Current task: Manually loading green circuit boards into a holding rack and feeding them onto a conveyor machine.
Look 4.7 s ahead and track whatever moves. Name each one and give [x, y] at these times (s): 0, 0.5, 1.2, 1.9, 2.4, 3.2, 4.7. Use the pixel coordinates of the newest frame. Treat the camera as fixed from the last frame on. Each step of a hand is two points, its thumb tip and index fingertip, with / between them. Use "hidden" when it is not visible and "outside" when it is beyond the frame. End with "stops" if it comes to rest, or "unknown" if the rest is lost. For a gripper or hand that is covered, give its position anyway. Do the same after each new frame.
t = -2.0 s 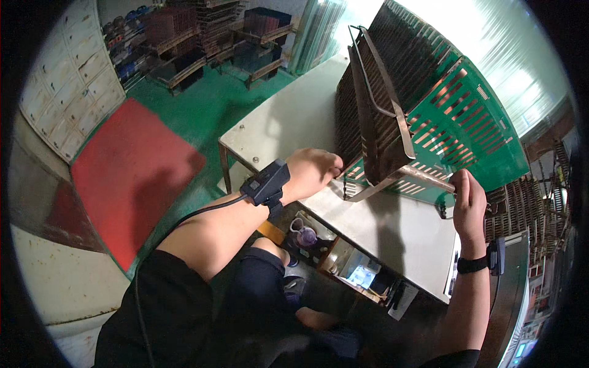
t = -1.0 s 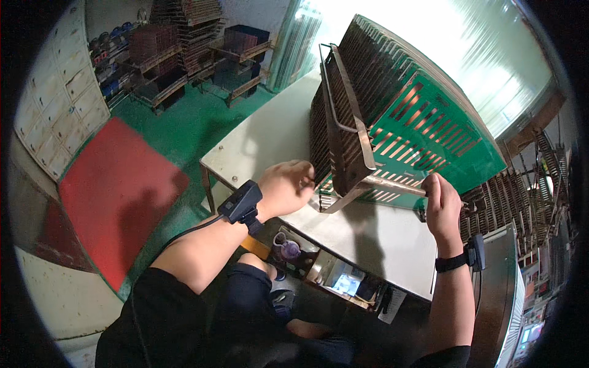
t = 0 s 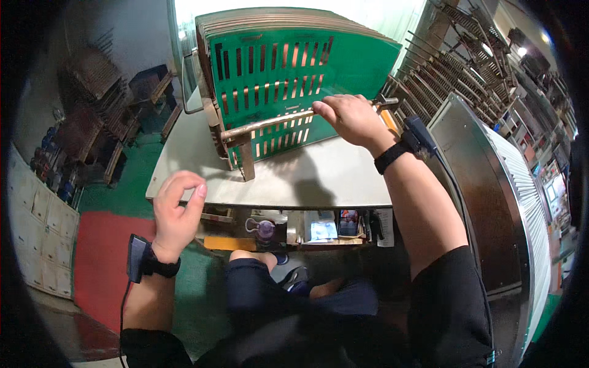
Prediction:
metal holding rack with green boards: [290, 92] [314, 103] [326, 108] [298, 102] [298, 94] [295, 102] [299, 95]
left hand: [200, 188]/[197, 186] [302, 146]/[310, 117] [361, 141]/[345, 129] [253, 121]/[233, 129] [253, 123]/[233, 132] [253, 127]/[230, 132] [262, 132]/[244, 136]
right hand: [317, 107]/[328, 113] [327, 192]/[326, 169] [417, 251]/[416, 246] [374, 242]/[373, 237] [341, 172]/[342, 158] [325, 163]/[326, 161] [329, 156]/[329, 154]

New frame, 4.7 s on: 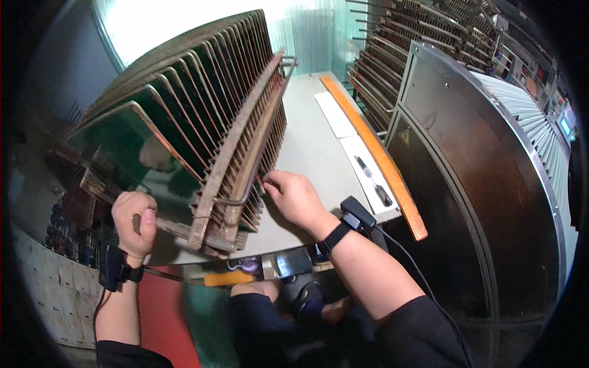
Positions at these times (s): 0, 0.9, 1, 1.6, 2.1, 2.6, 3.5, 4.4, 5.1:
metal holding rack with green boards: [189, 143] [198, 130] [197, 132] [206, 134] [203, 134] [202, 136] [204, 136] [194, 151] [199, 142]
left hand: [153, 211]/[150, 213] [214, 52]/[213, 28] [206, 50]/[209, 28] [205, 51]/[217, 31] [208, 43]/[219, 27] [197, 59]/[211, 36] [206, 61]/[223, 34] [204, 60]/[230, 15] [187, 86]/[215, 44]
right hand: [267, 186]/[268, 182] [267, 203]/[267, 182] [266, 204]/[266, 182] [266, 205]/[264, 179] [266, 201]/[267, 181] [261, 207]/[265, 202] [259, 212]/[261, 207] [260, 209]/[259, 206] [253, 216]/[259, 214]

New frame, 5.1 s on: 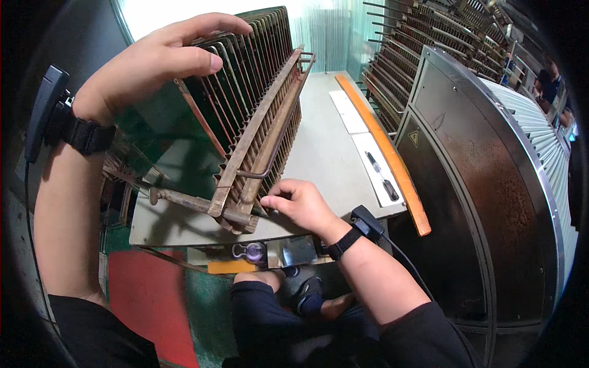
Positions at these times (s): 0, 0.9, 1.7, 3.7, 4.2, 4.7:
metal holding rack with green boards: [221, 124] [215, 126] [198, 133] hidden [192, 134] [169, 174]
left hand: [222, 67]/[245, 34] [159, 47]/[182, 11] [175, 197]/[174, 172] unknown
right hand: [264, 201]/[270, 201] [269, 198]/[277, 200] [293, 181]/[289, 180] unknown

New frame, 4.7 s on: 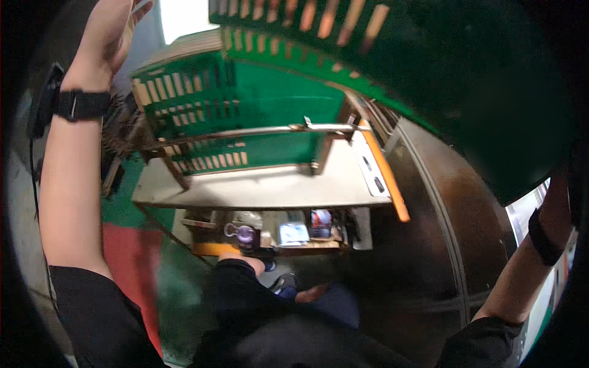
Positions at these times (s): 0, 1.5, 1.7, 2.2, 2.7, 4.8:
large slotted green circuit board: [405, 60] [245, 41] [248, 47] [248, 46] [246, 62] [242, 100]
left hand: outside [106, 39]/[115, 36] [112, 37]/[119, 33] [123, 35]/[115, 29] [126, 56]/[123, 50] [131, 110]/[133, 93]

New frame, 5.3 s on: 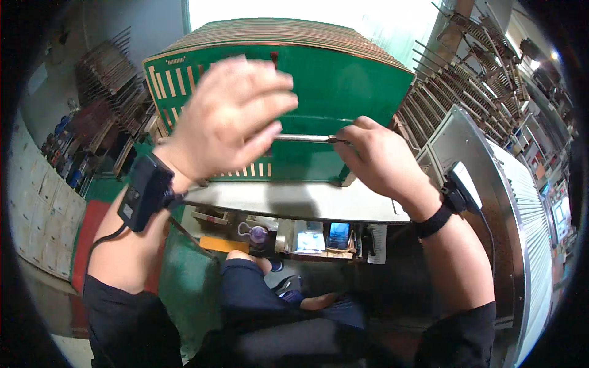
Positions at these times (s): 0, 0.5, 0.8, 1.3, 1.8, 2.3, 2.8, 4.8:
metal holding rack with green boards: [285, 110] [287, 112] [286, 110] [275, 108] [275, 104] [276, 103] [277, 100] [310, 107]
left hand: [261, 119]/[281, 92] [241, 95]/[262, 60] [305, 162]/[316, 132] [341, 150]/[328, 143] [329, 151]/[321, 147] [185, 182]/[167, 155] [200, 186]/[191, 167] unknown
right hand: [346, 146]/[349, 136] [342, 138]/[351, 136] [342, 140]/[352, 139] [347, 144]/[351, 143] [349, 131]/[347, 130] [346, 150]/[348, 132] [346, 152]/[351, 138] unknown

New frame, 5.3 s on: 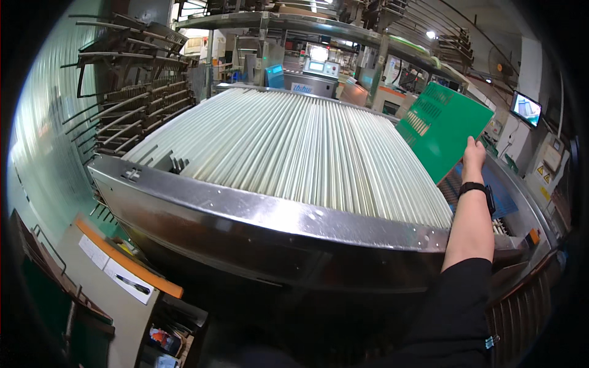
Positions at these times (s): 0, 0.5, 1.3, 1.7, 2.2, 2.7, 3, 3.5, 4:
glossy green circuit board: [444, 131] [448, 131] [470, 104] [526, 140] [549, 217] [545, 222] [544, 216] [551, 203] hidden
right hand: [468, 135]/[466, 142] [454, 151]/[449, 158] [475, 96]/[471, 106] [553, 170]/[549, 168] [550, 238]/[551, 238] [545, 242]/[543, 239] [544, 235]/[540, 234] [551, 163]/[546, 159] [433, 52]/[420, 57]

